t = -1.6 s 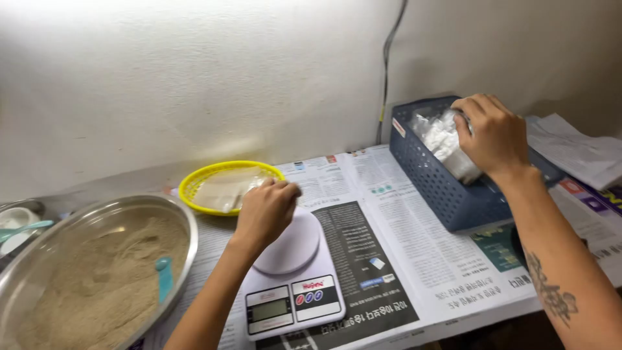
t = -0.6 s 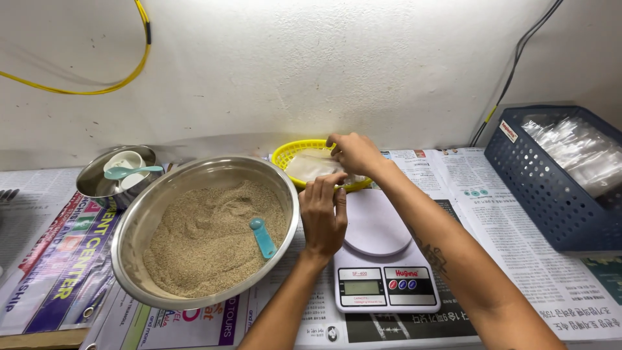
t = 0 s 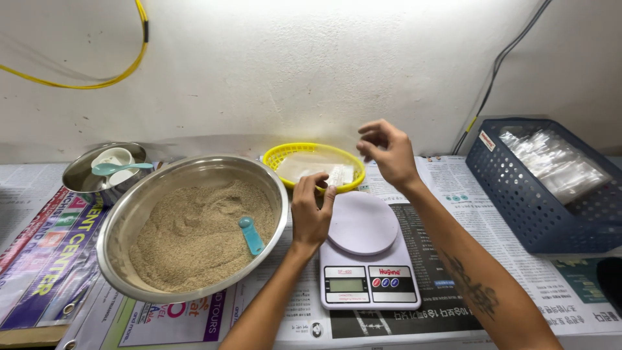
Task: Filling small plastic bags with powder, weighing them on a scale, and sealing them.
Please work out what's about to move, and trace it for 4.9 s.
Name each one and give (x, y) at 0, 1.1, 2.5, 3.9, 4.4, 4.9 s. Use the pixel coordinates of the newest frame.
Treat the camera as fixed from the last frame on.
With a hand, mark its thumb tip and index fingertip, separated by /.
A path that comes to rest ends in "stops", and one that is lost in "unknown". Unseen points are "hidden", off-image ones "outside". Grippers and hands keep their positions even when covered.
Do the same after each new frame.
small clear plastic bag: (354, 148) (357, 209) (354, 199) (357, 193) (351, 197) (351, 205)
left hand: (333, 186)/(329, 178) (364, 196)/(355, 197) (366, 201)/(360, 198) (366, 200)/(350, 207) (365, 205)/(356, 186) (351, 213)/(356, 195)
right hand: (355, 144)/(359, 130) (359, 191)/(362, 193) (358, 192)/(361, 190) (361, 191)/(367, 179) (363, 192)/(361, 196) (353, 212)/(344, 207)

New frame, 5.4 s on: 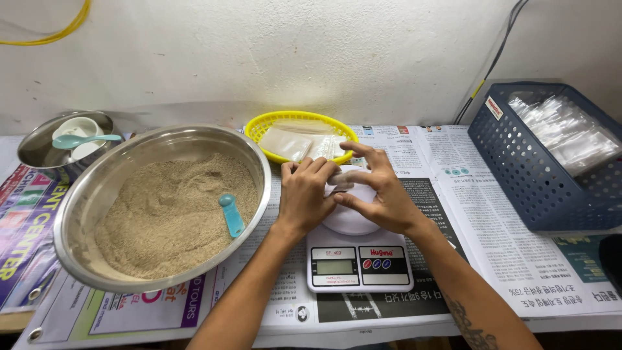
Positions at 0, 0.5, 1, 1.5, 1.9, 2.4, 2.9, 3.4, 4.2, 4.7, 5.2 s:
teal measuring scoop: (231, 215) (231, 215) (232, 218) (229, 199) (212, 147) (208, 163) (175, 210) (219, 205) (205, 139) (197, 151) (211, 124)
small clear plastic bag: (341, 182) (301, 208) (120, 147) (143, 170) (117, 166) (104, 166) (100, 162) (124, 163) (124, 158) stops
left hand: (339, 195)/(337, 176) (316, 223)/(304, 215) (135, 157)/(124, 158) (143, 174)/(140, 179) (116, 173)/(115, 170) (117, 171)/(114, 169) (116, 167)/(110, 164) (122, 171)/(124, 171) (126, 177)/(124, 174) stops
right hand: (333, 199)/(335, 185) (342, 163)/(343, 153) (225, 225)/(233, 220) (244, 197)/(253, 201) (218, 136)/(215, 139) (228, 154)/(212, 155) (179, 198)/(163, 210) (225, 188)/(224, 194) (202, 129)/(200, 127) (195, 140)/(192, 141) (231, 116)/(229, 116)

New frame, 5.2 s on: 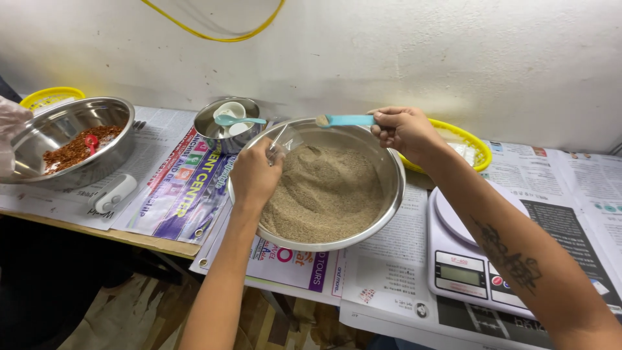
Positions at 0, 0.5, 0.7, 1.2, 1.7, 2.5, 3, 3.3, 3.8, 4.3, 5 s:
teal measuring scoop: (346, 121) (351, 125) (350, 129) (354, 128) (336, 142) (355, 163) (356, 204) stops
small clear plastic bag: (284, 141) (296, 154) (299, 157) (300, 157) (301, 162) (269, 145) (317, 132) (358, 139) (508, 130) (490, 164) (491, 181)
left hand: (281, 158)/(278, 154) (296, 169)/(288, 164) (297, 171)/(292, 167) (297, 170)/(290, 167) (311, 176)/(300, 175) (266, 142)/(289, 154) (328, 133)/(344, 142) (379, 139)/(379, 127) (482, 154)/(469, 131) (487, 173)/(478, 172) (486, 197)/(469, 170)
right hand: (373, 115)/(368, 114) (381, 118)/(374, 118) (380, 122)/(374, 120) (383, 118)/(376, 115) (362, 127)/(356, 127) (379, 153)/(371, 152) (363, 197)/(363, 187) (367, 165)/(366, 157) (486, 163)/(498, 130) (486, 172)/(493, 168) (494, 188)/(497, 176)

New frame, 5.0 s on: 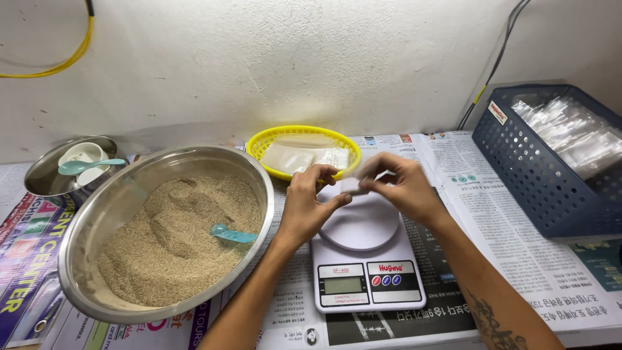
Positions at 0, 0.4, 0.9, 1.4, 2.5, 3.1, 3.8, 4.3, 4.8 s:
small clear plastic bag: (355, 181) (344, 184) (343, 185) (351, 179) (346, 190) (352, 185) (350, 187) (351, 198) (357, 200)
left hand: (354, 197)/(335, 174) (347, 204)/(338, 182) (346, 199)/(339, 186) (351, 200)/(339, 187) (345, 201)/(342, 188) (350, 203)/(342, 192) (353, 200)/(345, 194) (347, 187)/(343, 193) (355, 190)/(353, 197)
right hand: (358, 187)/(359, 175) (353, 201)/(352, 190) (346, 192)/(346, 187) (357, 183)/(356, 177) (347, 206)/(349, 179) (356, 187)/(355, 181) (350, 186)/(352, 183) (351, 184)/(354, 194) (351, 186)/(355, 184)

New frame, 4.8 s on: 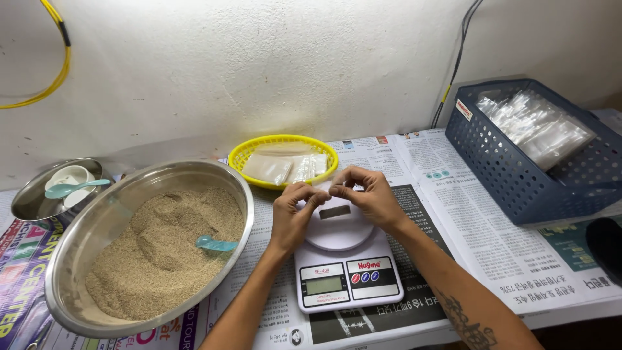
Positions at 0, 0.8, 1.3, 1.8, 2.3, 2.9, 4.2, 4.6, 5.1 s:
small clear plastic bag: (332, 200) (503, 116) (536, 148) (526, 145) (532, 143) hidden hidden hidden hidden
small clear plastic bag: hidden hidden hidden hidden hidden hidden hidden (279, 155) (292, 143)
left hand: (329, 191)/(328, 197) (382, 182)/(383, 182) (526, 147)/(513, 150) (514, 157)/(504, 144) (492, 157)/(495, 151) (436, 131)/(450, 113) (293, 197)/(265, 158) (293, 198)/(275, 162) (292, 194)/(283, 167)
right hand: (326, 187)/(330, 185) (512, 103)/(516, 105) (531, 140)/(533, 141) (532, 141)/(529, 141) (553, 115)/(562, 114) (558, 122)/(561, 105) (276, 176)/(279, 158) (287, 151)/(290, 150) (304, 132)/(303, 133)

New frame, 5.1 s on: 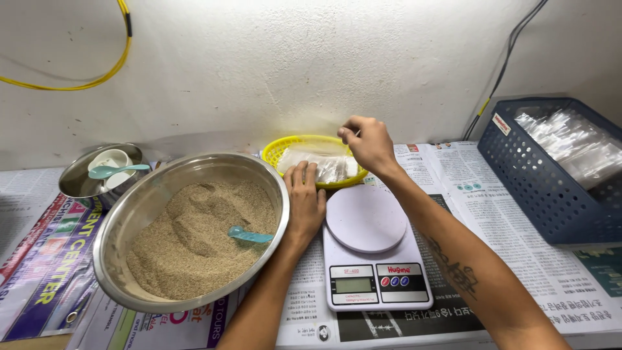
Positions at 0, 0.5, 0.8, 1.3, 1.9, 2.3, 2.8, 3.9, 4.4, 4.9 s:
small clear plastic bag: (328, 142) (365, 165) (347, 196) (352, 198) (362, 189) (361, 187) (361, 197) (353, 199) (347, 202) (350, 204)
left hand: (322, 193)/(316, 165) (348, 190)/(338, 171) (338, 177)/(341, 175) (355, 186)/(345, 191) (359, 190)/(354, 193) (364, 193)/(352, 195) (377, 209)/(357, 172) (373, 203)/(363, 179) (357, 200)/(352, 194) (353, 201)/(347, 194)
right hand: (341, 131)/(340, 133) (380, 156)/(377, 151) (354, 188)/(354, 186) (348, 199)/(349, 197) (356, 194)/(364, 195) (365, 185)/(368, 191) (360, 191)/(363, 187) (360, 193)/(360, 195) (354, 208)/(354, 206) (349, 218)/(348, 212)

